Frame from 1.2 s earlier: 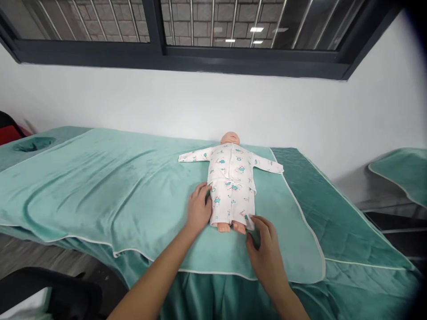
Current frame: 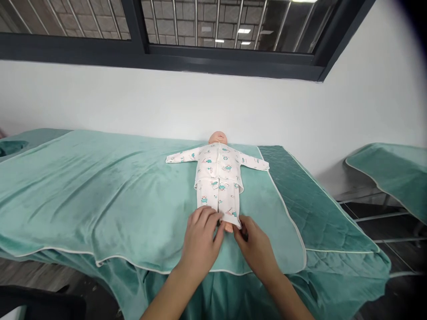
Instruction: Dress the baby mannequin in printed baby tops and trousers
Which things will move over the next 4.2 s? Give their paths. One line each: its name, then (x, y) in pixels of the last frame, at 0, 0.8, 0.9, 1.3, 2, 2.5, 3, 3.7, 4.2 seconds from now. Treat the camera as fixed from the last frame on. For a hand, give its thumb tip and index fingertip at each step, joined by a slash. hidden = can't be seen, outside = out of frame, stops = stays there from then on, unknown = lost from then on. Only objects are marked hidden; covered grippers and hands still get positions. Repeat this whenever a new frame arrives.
printed baby trousers: (218, 199) (217, 200) (217, 200) (217, 201) (217, 202) (218, 203) (219, 201) (219, 208) (219, 208)
left hand: (220, 225)/(224, 218) (218, 219)/(227, 216) (218, 219)/(225, 217) (216, 227)/(226, 217) (212, 230)/(218, 222) (206, 230)/(206, 220) (204, 233)/(206, 223) (198, 169)/(197, 169) (205, 160)/(204, 158)
right hand: (236, 227)/(236, 223) (233, 231)/(231, 230) (233, 232)/(232, 230) (234, 233)/(233, 233) (235, 232)/(234, 233) (230, 234)/(232, 218) (221, 224)/(217, 224) (238, 166)/(238, 172) (236, 157)/(234, 164)

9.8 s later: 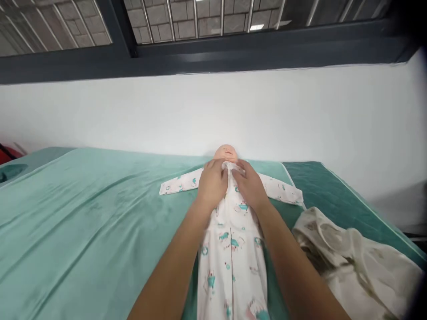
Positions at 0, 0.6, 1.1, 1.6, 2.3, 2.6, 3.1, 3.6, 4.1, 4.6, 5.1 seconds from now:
left hand: (222, 172)/(227, 165) (225, 168)/(229, 164) (224, 169)/(230, 164) (224, 170)/(231, 165) (225, 170)/(231, 166) (225, 170)/(231, 165) (225, 170)/(233, 165) (223, 183)/(228, 176) (225, 183)/(230, 177) (225, 182)/(229, 179) (224, 183)/(227, 180)
right hand: (236, 173)/(236, 163) (233, 173)/(229, 166) (232, 173)/(227, 167) (232, 173)/(230, 163) (230, 173)/(229, 163) (231, 173)/(229, 162) (231, 173)/(231, 163) (237, 185)/(236, 172) (239, 188)/(230, 183) (235, 191)/(226, 183) (228, 196)/(223, 184)

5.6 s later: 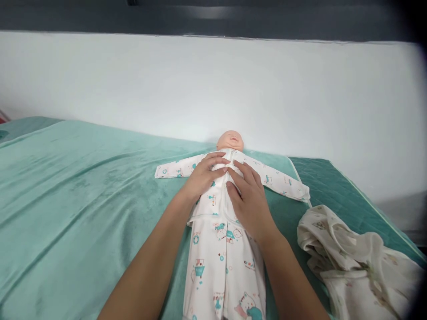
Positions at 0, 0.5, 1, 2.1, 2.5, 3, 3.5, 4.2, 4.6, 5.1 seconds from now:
left hand: (227, 169)/(232, 164) (228, 167)/(232, 164) (229, 166)/(233, 165) (228, 168)/(234, 166) (228, 172)/(234, 171) (228, 184)/(229, 188) (227, 184)/(228, 188) (227, 181)/(232, 185) (232, 187)/(230, 186) (186, 158)/(186, 157)
right hand: (232, 183)/(226, 169) (233, 181)/(228, 167) (237, 179)/(230, 168) (235, 181)/(232, 170) (244, 178)/(240, 179) (230, 187)/(231, 188) (233, 187)/(232, 187) (235, 187)/(231, 187) (231, 185)/(232, 188) (265, 174)/(269, 168)

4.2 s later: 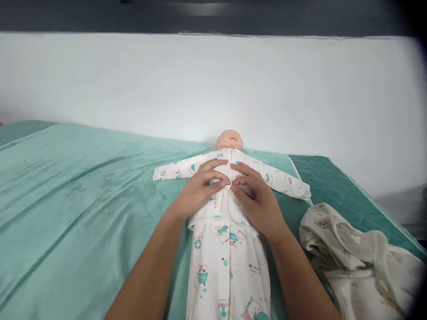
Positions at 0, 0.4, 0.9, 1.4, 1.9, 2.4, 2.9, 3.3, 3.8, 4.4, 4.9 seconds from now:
baby mannequin: (229, 194) (229, 194) (229, 194) (229, 194) (229, 194) (229, 194) (229, 194) (229, 196) (231, 197) (242, 196) (239, 197)
printed baby top: (230, 185) (230, 185) (228, 187) (226, 188) (225, 183) (226, 186) (224, 188) (221, 188) (222, 187) (205, 193) (202, 195)
left hand: (227, 182)/(232, 186) (232, 188)/(230, 187) (184, 159)/(185, 158) (198, 161)/(199, 165) (187, 159)/(193, 155) (191, 164)/(202, 155) (192, 163)/(198, 157) (188, 164)/(193, 159) (187, 163)/(192, 161) (182, 166)/(193, 159) (185, 167)/(187, 160)
right hand: (235, 188)/(232, 188) (231, 186)/(232, 189) (265, 174)/(269, 168) (252, 162)/(250, 158) (264, 163)/(255, 154) (261, 177)/(250, 162) (203, 162)/(198, 161) (199, 166)/(196, 159) (196, 169)/(196, 171) (209, 157)/(208, 154) (203, 162)/(203, 159)

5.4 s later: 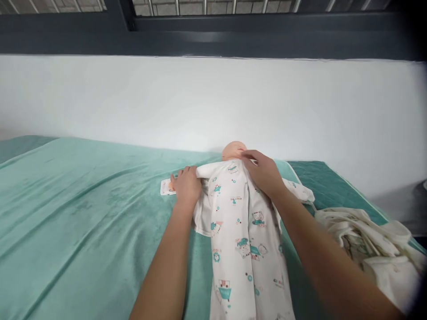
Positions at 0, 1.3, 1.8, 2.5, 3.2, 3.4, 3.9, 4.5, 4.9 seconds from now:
baby mannequin: (242, 203) (237, 201) (227, 201) (220, 199) (225, 205) (231, 206) (233, 201) stops
printed baby top: (208, 204) (266, 200) (262, 201) (256, 198) (232, 197) stops
printed baby trousers: (248, 244) (248, 244) (248, 244) (248, 244) (248, 244) (248, 244) (238, 248) (239, 256) (240, 256)
left hand: (196, 177)/(198, 171) (268, 181)/(271, 170) (260, 183)/(263, 176) (251, 165)/(255, 162) (267, 181)/(268, 174) (254, 179)/(258, 176) (224, 175)/(221, 165) (225, 178)/(225, 177) (228, 180)/(226, 181)
right hand: (244, 160)/(239, 157) (272, 176)/(273, 170) (280, 177)/(277, 175) (290, 173)/(285, 171) (298, 169)/(293, 160) (269, 168)/(264, 161) (241, 180)/(242, 166) (239, 187)/(244, 183) (243, 186)/(250, 194)

